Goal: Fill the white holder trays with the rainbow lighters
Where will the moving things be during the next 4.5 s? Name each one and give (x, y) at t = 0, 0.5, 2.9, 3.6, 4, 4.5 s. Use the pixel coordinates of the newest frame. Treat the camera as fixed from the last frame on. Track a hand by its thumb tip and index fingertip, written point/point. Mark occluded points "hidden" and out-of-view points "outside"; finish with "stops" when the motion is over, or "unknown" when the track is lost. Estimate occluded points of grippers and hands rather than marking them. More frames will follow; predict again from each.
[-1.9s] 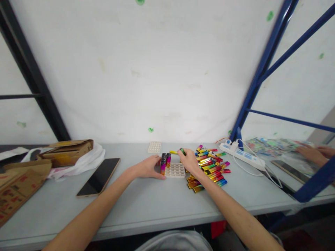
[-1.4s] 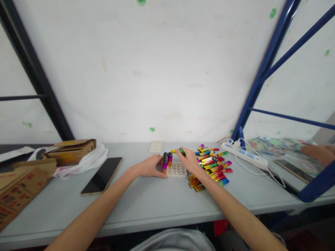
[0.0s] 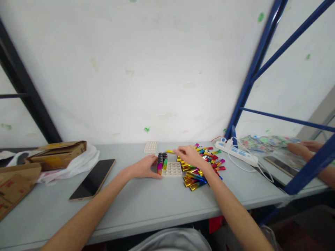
pink and gold lighter: (195, 146) (194, 144) (166, 166) stops
right hand: (175, 151)/(179, 157) (194, 144)/(194, 143) (164, 166)/(164, 164) (186, 155)/(185, 153) (182, 151)/(181, 151) (178, 149)/(179, 147)

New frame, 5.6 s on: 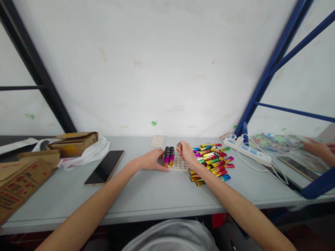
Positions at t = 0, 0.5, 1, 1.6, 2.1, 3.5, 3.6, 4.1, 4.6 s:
silver and gold lighter: (180, 146) (179, 147) (181, 151) (171, 162) stops
right hand: (179, 142)/(181, 151) (178, 143)/(181, 152) (177, 142)/(176, 146) (168, 158)/(175, 156) (168, 163)/(173, 158) (188, 140)/(188, 141) (186, 139)/(188, 143) (186, 135)/(187, 143) (181, 144)/(186, 151)

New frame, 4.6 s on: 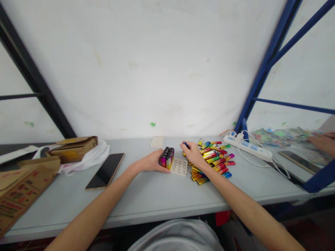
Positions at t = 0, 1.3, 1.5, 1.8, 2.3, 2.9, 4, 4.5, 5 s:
blue and gold lighter: (186, 145) (177, 153) stops
pink and gold lighter: hidden hidden hidden hidden (188, 150) (190, 142) (186, 147) (187, 147) (183, 148)
right hand: (180, 144)/(186, 150) (176, 153)/(180, 157) (176, 160)/(180, 161) (183, 149)/(183, 152) (190, 152)/(188, 151) (187, 139)/(186, 141) (183, 141)/(187, 151) (184, 140)/(188, 150) (179, 142)/(180, 145)

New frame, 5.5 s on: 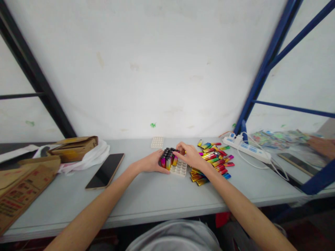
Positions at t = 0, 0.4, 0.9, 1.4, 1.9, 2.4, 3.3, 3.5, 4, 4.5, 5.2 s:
pink and gold lighter: hidden hidden hidden (197, 153) (193, 144) (187, 145) (186, 148) (186, 147) (184, 148) (173, 156) (172, 156)
right hand: (174, 153)/(176, 152) (173, 155)/(176, 153) (179, 148)/(179, 146) (195, 157)/(193, 156) (192, 144)/(191, 146) (184, 143)/(185, 146) (183, 142)/(188, 152) (184, 141)/(187, 151) (182, 141)/(178, 147) (173, 154)/(174, 153) (190, 154)/(190, 154)

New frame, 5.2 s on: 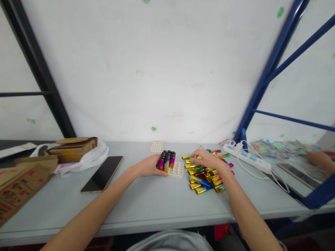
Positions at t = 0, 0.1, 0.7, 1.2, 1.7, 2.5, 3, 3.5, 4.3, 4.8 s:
green and gold lighter: hidden (196, 158) (190, 149) (188, 151) (186, 152) (185, 150) (174, 164) stops
green and gold lighter: (187, 157) (187, 157) (187, 157) hidden hidden hidden hidden hidden (184, 155) (187, 148)
right hand: (190, 159)/(190, 160) (192, 163)/(191, 161) (193, 151)/(190, 150) (188, 142)/(186, 147) (184, 145)/(186, 156) (185, 144)/(181, 153) (172, 159)/(174, 159) (170, 163)/(174, 165) (190, 157)/(189, 155) (188, 142)/(187, 143)

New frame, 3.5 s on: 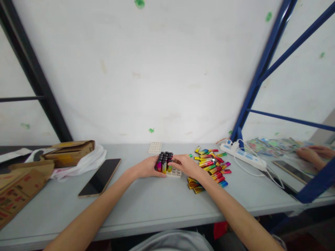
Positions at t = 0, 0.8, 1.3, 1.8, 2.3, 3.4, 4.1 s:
green and gold lighter: hidden (183, 156) (185, 148) (183, 153) (183, 153) (170, 167) (170, 168)
right hand: (168, 163)/(172, 165) (189, 157)/(188, 155) (186, 142)/(184, 143) (175, 152)/(181, 159) (177, 152)/(183, 158) (169, 164)/(170, 162) (168, 168)/(172, 170)

